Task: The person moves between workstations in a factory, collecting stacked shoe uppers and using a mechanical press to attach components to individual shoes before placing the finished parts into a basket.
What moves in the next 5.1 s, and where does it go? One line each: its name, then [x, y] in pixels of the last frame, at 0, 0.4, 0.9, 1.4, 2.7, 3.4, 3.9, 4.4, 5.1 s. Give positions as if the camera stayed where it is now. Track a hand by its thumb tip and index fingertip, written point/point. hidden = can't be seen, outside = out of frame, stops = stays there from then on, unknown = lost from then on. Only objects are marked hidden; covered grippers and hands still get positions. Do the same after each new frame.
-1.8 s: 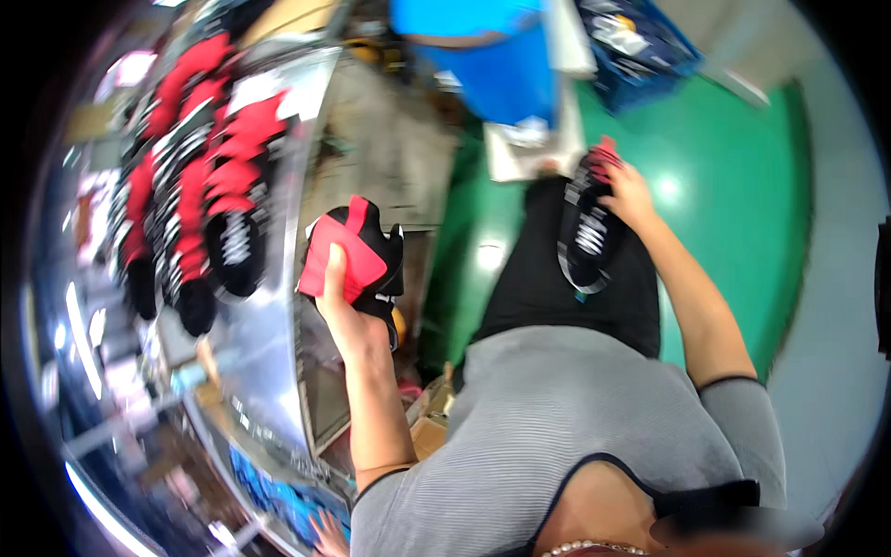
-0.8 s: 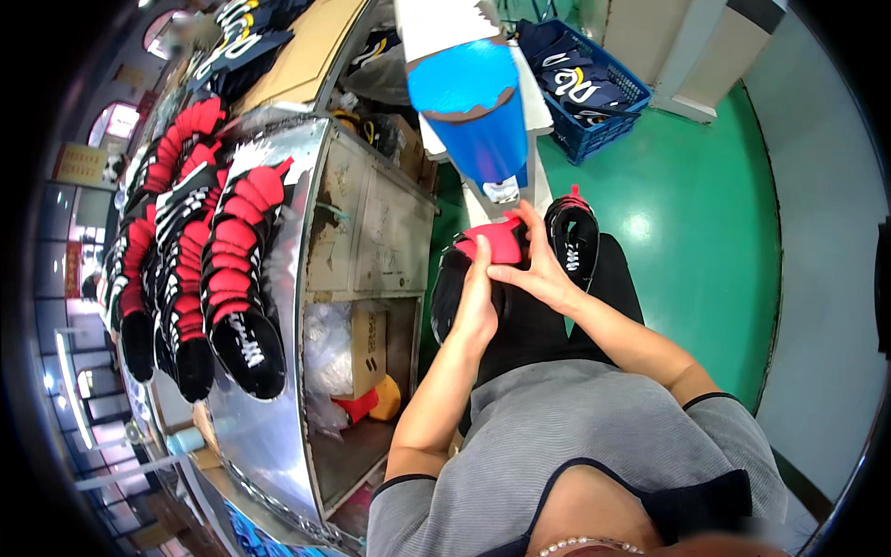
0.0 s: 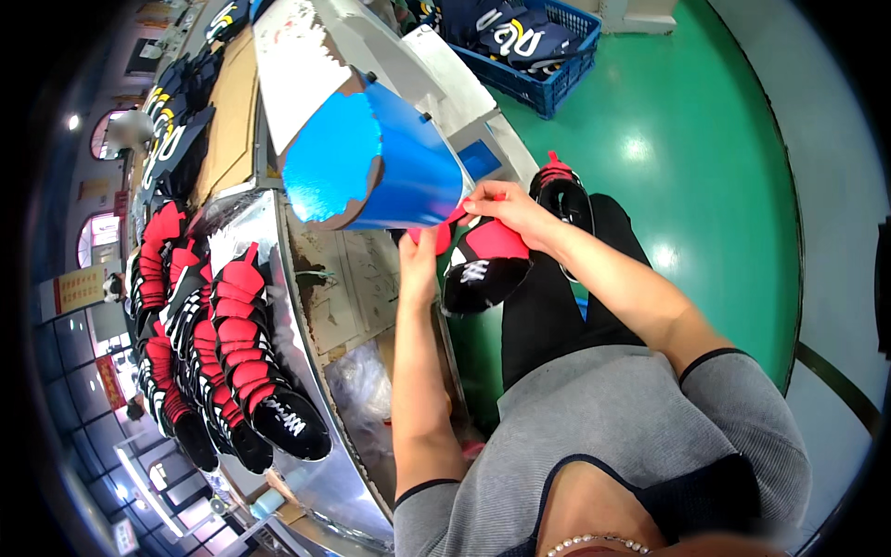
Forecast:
short stack of red and black shoe uppers: [562, 202] [562, 202] [562, 202] [562, 202] [566, 211] [532, 275] [502, 278] [512, 259] [507, 254]
red and black shoe upper: [480, 262] [498, 258] [465, 300] [410, 256] [300, 451] [298, 443] stops
red and black shoe upper: hidden hidden hidden hidden hidden hidden hidden [411, 261] [439, 243]
left hand: [430, 222]/[437, 216] [422, 211]/[439, 206] [453, 305]/[461, 300] [436, 221]/[427, 212] [268, 412]/[265, 415] [540, 248]/[544, 230] [491, 255]/[515, 243] [415, 228]/[438, 224] [412, 208]/[422, 202]
right hand: [467, 204]/[469, 211] [459, 194]/[464, 198] [485, 221]/[483, 221] [463, 209]/[463, 210] [568, 177]/[552, 141] [580, 237]/[597, 162] [538, 213]/[533, 204] [472, 241]/[484, 190] [469, 202]/[471, 206]

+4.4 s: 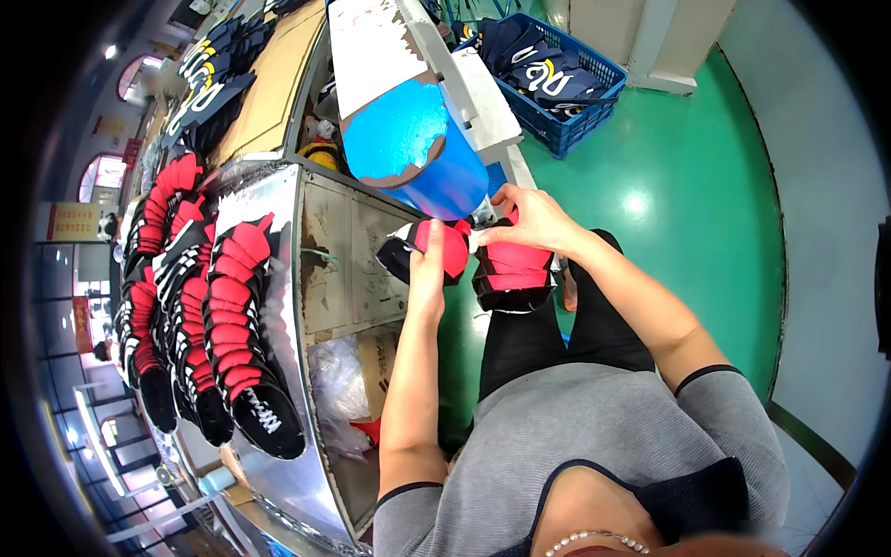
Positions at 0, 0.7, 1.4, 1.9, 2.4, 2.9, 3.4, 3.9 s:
short stack of red and black shoe uppers: [514, 267] [513, 256] [514, 274] [481, 270] [523, 273] [505, 261] [502, 261] [473, 299]
red and black shoe upper: [422, 251] [451, 239] [473, 309] [441, 297] [420, 263] [422, 244] [425, 271] [261, 444]
left hand: [433, 220]/[452, 224] [431, 205]/[438, 203] [502, 271]/[517, 273] [484, 260]/[482, 249] [455, 236]/[451, 232] [445, 221]/[433, 211] [390, 241]/[402, 237] [239, 392]/[243, 392]
right hand: [482, 242]/[499, 202] [483, 210]/[484, 214] [528, 195]/[528, 209] [516, 210]/[519, 213] [482, 235]/[493, 217] [480, 213]/[481, 219] [498, 178]/[494, 191] [527, 220]/[517, 234]

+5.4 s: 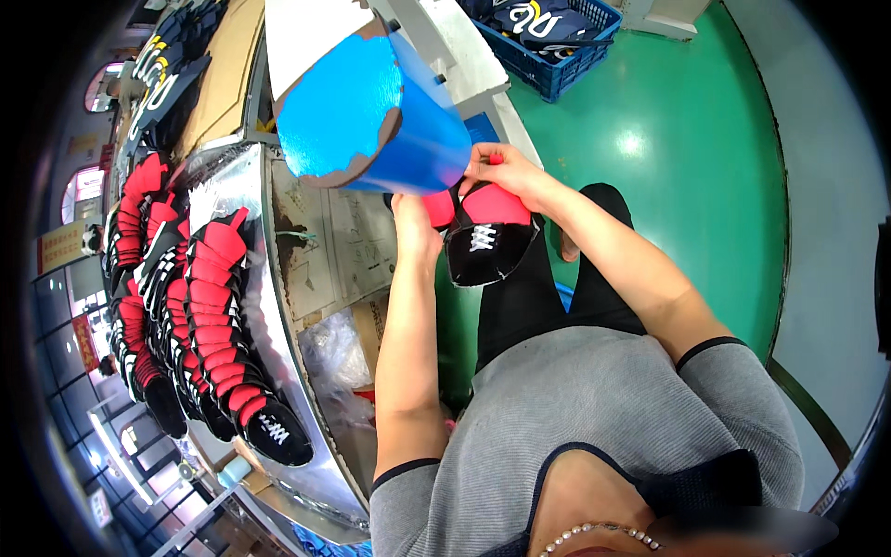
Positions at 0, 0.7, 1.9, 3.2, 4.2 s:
long stack of red and black shoe uppers: [219, 334] [219, 334] [219, 334] [219, 334] [182, 345]
short stack of red and black shoe uppers: [490, 230] [423, 245] [423, 201] [304, 470] hidden
left hand: [415, 165]/[428, 161] [441, 229]/[439, 234] [421, 168]/[425, 161] [287, 453]/[295, 452] [269, 444]/[272, 433]
right hand: [460, 167]/[469, 176] [458, 193]/[470, 197] [471, 156]/[480, 161] [306, 240]/[320, 221] [161, 258]/[129, 274]

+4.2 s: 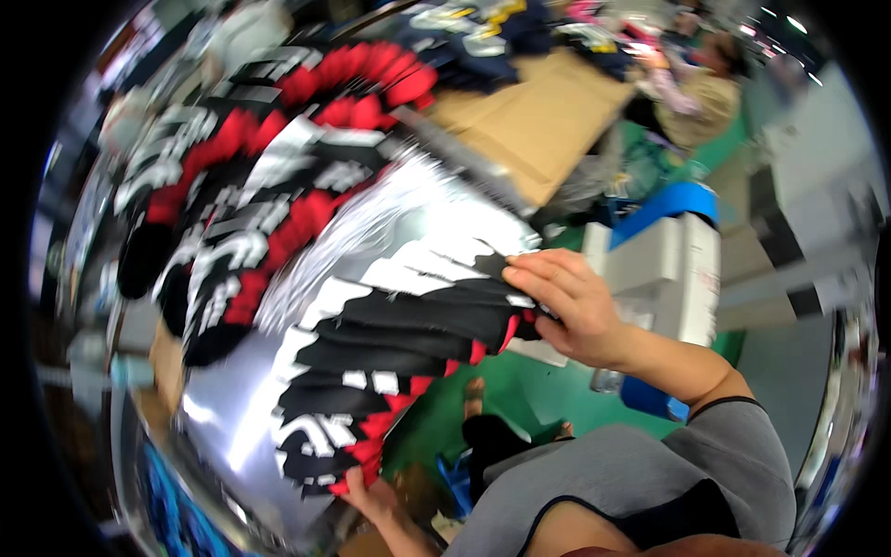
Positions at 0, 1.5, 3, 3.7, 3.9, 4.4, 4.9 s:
long stack of red and black shoe uppers: [390, 341] [842, 387] [826, 200] [784, 129] [766, 113] [721, 66] [651, 21]
left hand: [350, 471]/[326, 449] [822, 369]/[822, 365] [808, 214]/[806, 206] [776, 148]/[771, 145] [763, 137]/[757, 134] [722, 89]/[716, 87] [658, 36]/[655, 37]
right hand: [546, 312]/[514, 276] [843, 426]/[849, 418] [839, 211]/[840, 208] [796, 134]/[797, 129] [776, 111]/[777, 106] [727, 56]/[726, 51] [653, 10]/[649, 6]

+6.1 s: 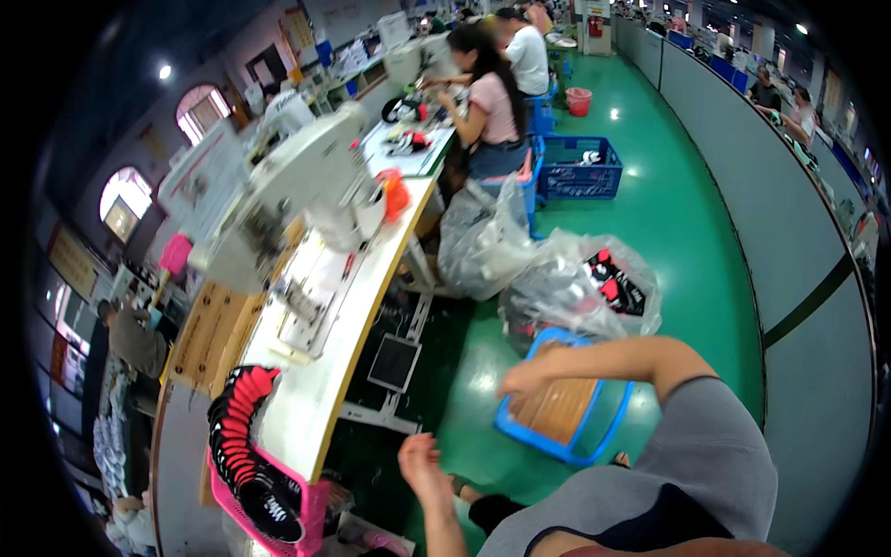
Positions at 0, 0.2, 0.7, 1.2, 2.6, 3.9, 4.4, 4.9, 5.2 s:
stack of black, red and white shoe uppers: hidden hidden hidden hidden [556, 24] [508, 34] [513, 34] [559, 11] [587, 21]
left hand: [421, 448]/[422, 441] [637, 379]/[634, 372] [697, 288]/[694, 290] [729, 172]/[728, 174] [601, 63]/[600, 67] [508, 46]/[502, 53] [520, 37]/[510, 40] [562, 20]/[555, 10] [595, 28]/[587, 21]
right hand: [510, 407]/[498, 402] [655, 359]/[645, 352] [741, 278]/[734, 273] [780, 279]/[780, 283] [598, 56]/[595, 57] unknown

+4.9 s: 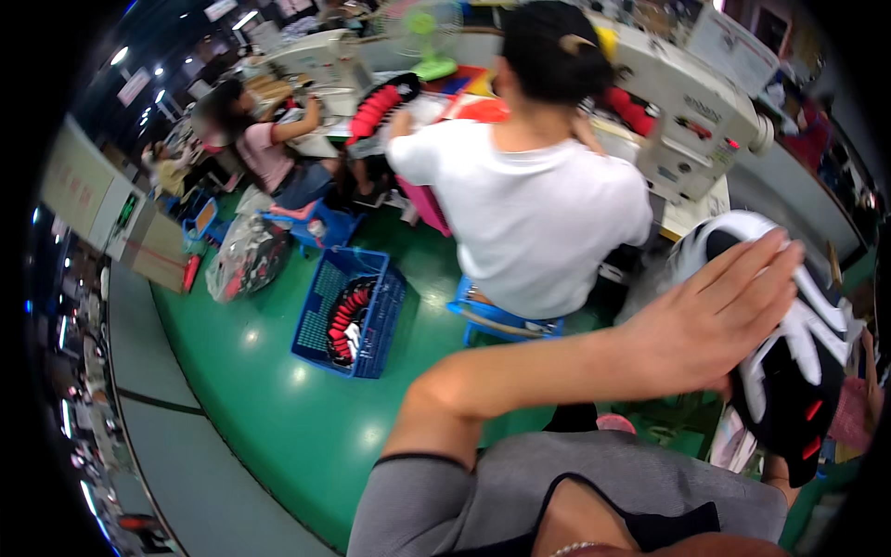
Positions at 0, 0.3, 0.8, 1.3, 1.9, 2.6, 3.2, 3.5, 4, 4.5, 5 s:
stack of black, red and white shoe uppers: [773, 341] [257, 405] [136, 403] [149, 350] [120, 320] [109, 288] [110, 268] [113, 252] hidden hidden hidden
left hand: [716, 396]/[790, 300] [277, 446]/[221, 356] [138, 412]/[143, 390] [137, 356]/[147, 349] [123, 326]/[122, 328] [113, 292]/[110, 294] [115, 268]/[113, 273] [117, 253]/[118, 254] [134, 234]/[137, 235] [150, 208]/[153, 212] [155, 207]/[154, 209]
right hand: [750, 311]/[726, 297] [353, 357]/[351, 355] [157, 421]/[163, 425] [147, 328]/[151, 340] [125, 304]/[127, 314] unknown

